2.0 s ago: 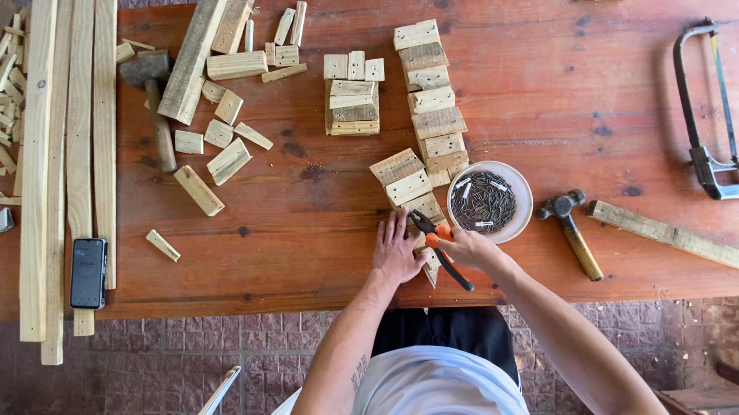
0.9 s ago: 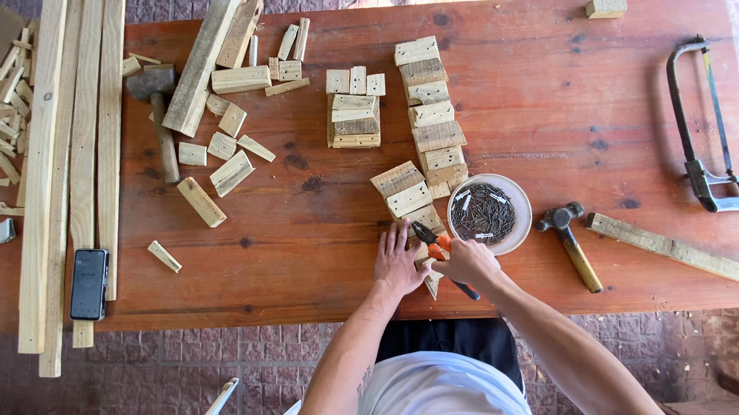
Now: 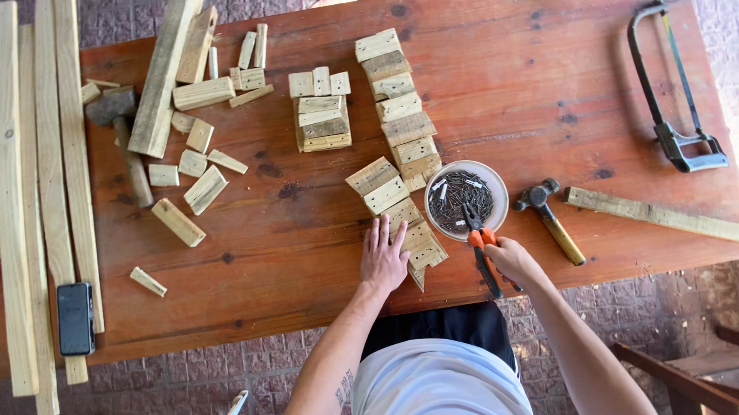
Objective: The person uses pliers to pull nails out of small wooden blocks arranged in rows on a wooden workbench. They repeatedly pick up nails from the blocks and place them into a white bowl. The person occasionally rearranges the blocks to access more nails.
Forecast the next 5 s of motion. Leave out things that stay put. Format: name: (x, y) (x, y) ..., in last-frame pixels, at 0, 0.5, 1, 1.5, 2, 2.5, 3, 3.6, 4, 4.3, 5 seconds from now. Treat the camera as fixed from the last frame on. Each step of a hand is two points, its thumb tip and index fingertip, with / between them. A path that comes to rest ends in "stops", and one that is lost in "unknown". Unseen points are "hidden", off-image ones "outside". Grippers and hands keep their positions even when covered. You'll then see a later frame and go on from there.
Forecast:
orange and black pliers: (482, 241) (475, 249) (474, 252) (472, 258) (471, 261) (430, 246) (424, 240) (428, 237) (434, 230) (436, 211) (430, 188)
short row of stacked wooden blocks: (397, 220) (397, 220) (397, 220) (396, 220) (396, 235) (397, 245) stops
left hand: (409, 253)/(405, 223) (446, 276)/(450, 254) (440, 285)/(450, 260) (397, 194)/(395, 181) (401, 206)/(401, 199) (412, 236)/(396, 212) (410, 255)/(405, 227) stops
right hand: (484, 250)/(485, 257) (479, 262)/(479, 268) (479, 264)/(480, 268) (477, 272)/(477, 275) (475, 276)/(476, 282) (433, 255)/(437, 254) (412, 241)/(431, 242) (411, 255)/(436, 251) (421, 249)/(447, 234) (447, 236)/(451, 204) (432, 196)/(436, 196)

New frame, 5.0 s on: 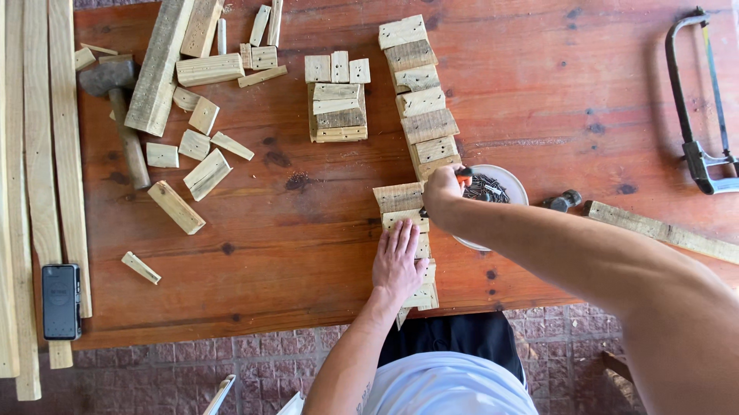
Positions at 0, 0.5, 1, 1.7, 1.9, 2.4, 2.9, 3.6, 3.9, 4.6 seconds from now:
orange and black pliers: (449, 194) (454, 213) (454, 214) (513, 221) (495, 216) (425, 222) (420, 221) (421, 217) (425, 216) (515, 227)
left hand: (427, 260)/(416, 228) (436, 260)/(420, 226) (436, 261)/(421, 226) (433, 262)/(418, 231) (420, 264)/(404, 232) (426, 266)/(406, 234) (424, 264)/(406, 231) (423, 264)/(406, 232) (424, 264)/(405, 232) (425, 237)/(411, 206)
right hand: (450, 202)/(454, 202) (464, 214)/(466, 220) (465, 213)/(469, 212) (510, 223)/(517, 217) (492, 218)/(499, 213) (431, 226)/(437, 218) (426, 243)/(434, 221) (432, 227)/(433, 217) (437, 227)/(442, 216) (515, 229)/(526, 224)

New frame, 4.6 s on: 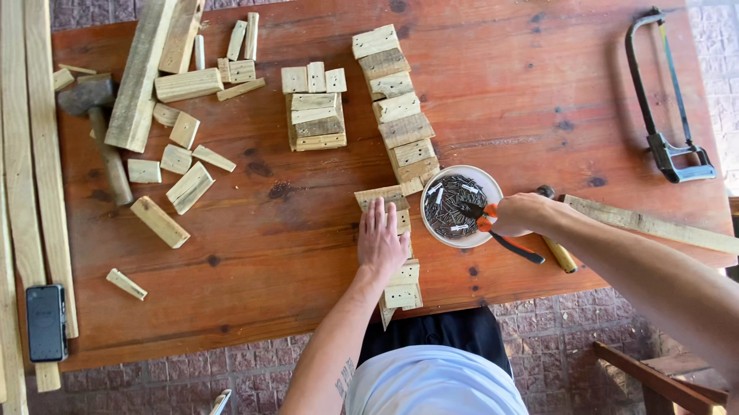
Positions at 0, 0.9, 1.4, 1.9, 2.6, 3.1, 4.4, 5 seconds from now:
orange and black pliers: (491, 221) (425, 205) (427, 202) (430, 199) (430, 203) (428, 202) (425, 195) (427, 193)
right hand: (490, 223)/(501, 218) (429, 206)/(435, 201) (440, 213)/(441, 204) (440, 211)/(439, 204) (444, 210)/(447, 208) (440, 211)/(442, 206) (435, 201)/(437, 197) (441, 201)/(443, 195)

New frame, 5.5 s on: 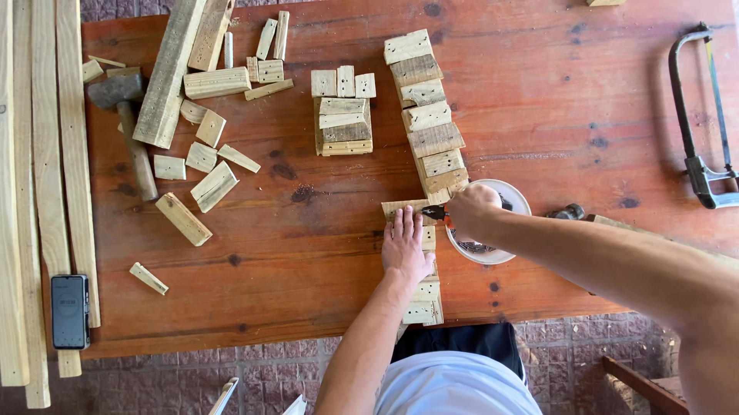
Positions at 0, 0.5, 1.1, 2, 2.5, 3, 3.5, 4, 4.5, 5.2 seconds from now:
orange and black pliers: (455, 214) (456, 226) (446, 242) (445, 242) (449, 241) (440, 243) (439, 247) (440, 248) (449, 240) (455, 203)
right hand: (467, 223)/(468, 218) (452, 245)/(473, 230) (428, 256)/(452, 258) (428, 255)/(449, 260) (432, 256)/(454, 260) (416, 255)/(445, 260) (418, 256)/(441, 262) (420, 259)/(444, 265) (434, 251)/(460, 245) (459, 217)/(466, 198)

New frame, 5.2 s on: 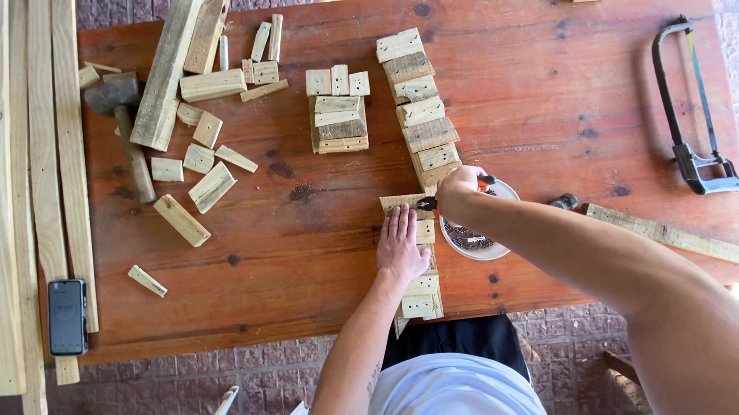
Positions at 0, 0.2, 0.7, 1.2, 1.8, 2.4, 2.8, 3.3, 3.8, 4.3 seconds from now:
orange and black pliers: (450, 197) (449, 192) (446, 192) (446, 194) (448, 194) (448, 194) (447, 195) (449, 197) (448, 172) (503, 224)
right hand: (454, 211)/(461, 192) (460, 203)/(458, 189) (458, 227)/(451, 190) (465, 210)/(462, 194) (456, 212)/(454, 196) (458, 209)/(458, 196) (454, 203)/(457, 199) (460, 207)/(457, 202) (452, 184)/(453, 179) (502, 221)/(513, 226)

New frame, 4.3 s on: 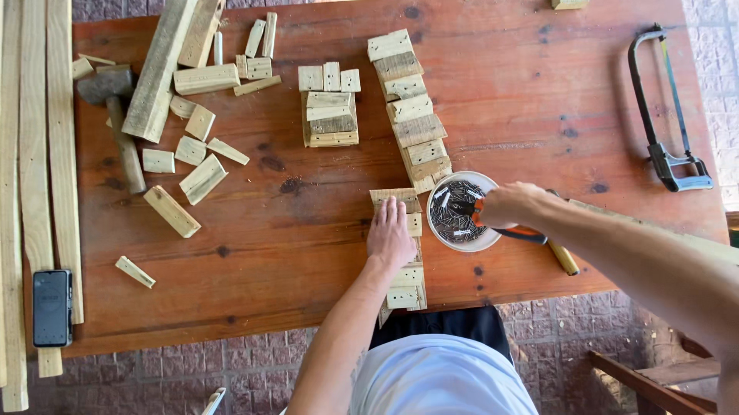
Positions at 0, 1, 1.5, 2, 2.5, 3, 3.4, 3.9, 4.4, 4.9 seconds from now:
orange and black pliers: (485, 213) (411, 203) (408, 196) (409, 198) (396, 186) (487, 217) (487, 252) (462, 277) (455, 267) (455, 268)
left hand: (409, 242)/(402, 206) (417, 240)/(398, 210) (415, 243)/(397, 212) (415, 241)/(397, 212) (417, 241)/(397, 212) (418, 248)/(396, 209) (410, 245)/(381, 213) (398, 312)/(371, 270) (401, 310)/(376, 270) (391, 309)/(375, 281)
right hand: (484, 210)/(495, 217) (417, 201)/(421, 199) (418, 208)/(420, 197) (420, 210)/(424, 202) (403, 198)/(415, 187) (481, 215)/(498, 221) (488, 251)/(493, 257) (467, 284)/(471, 278) (460, 273)/(465, 261) (422, 293)/(418, 272)

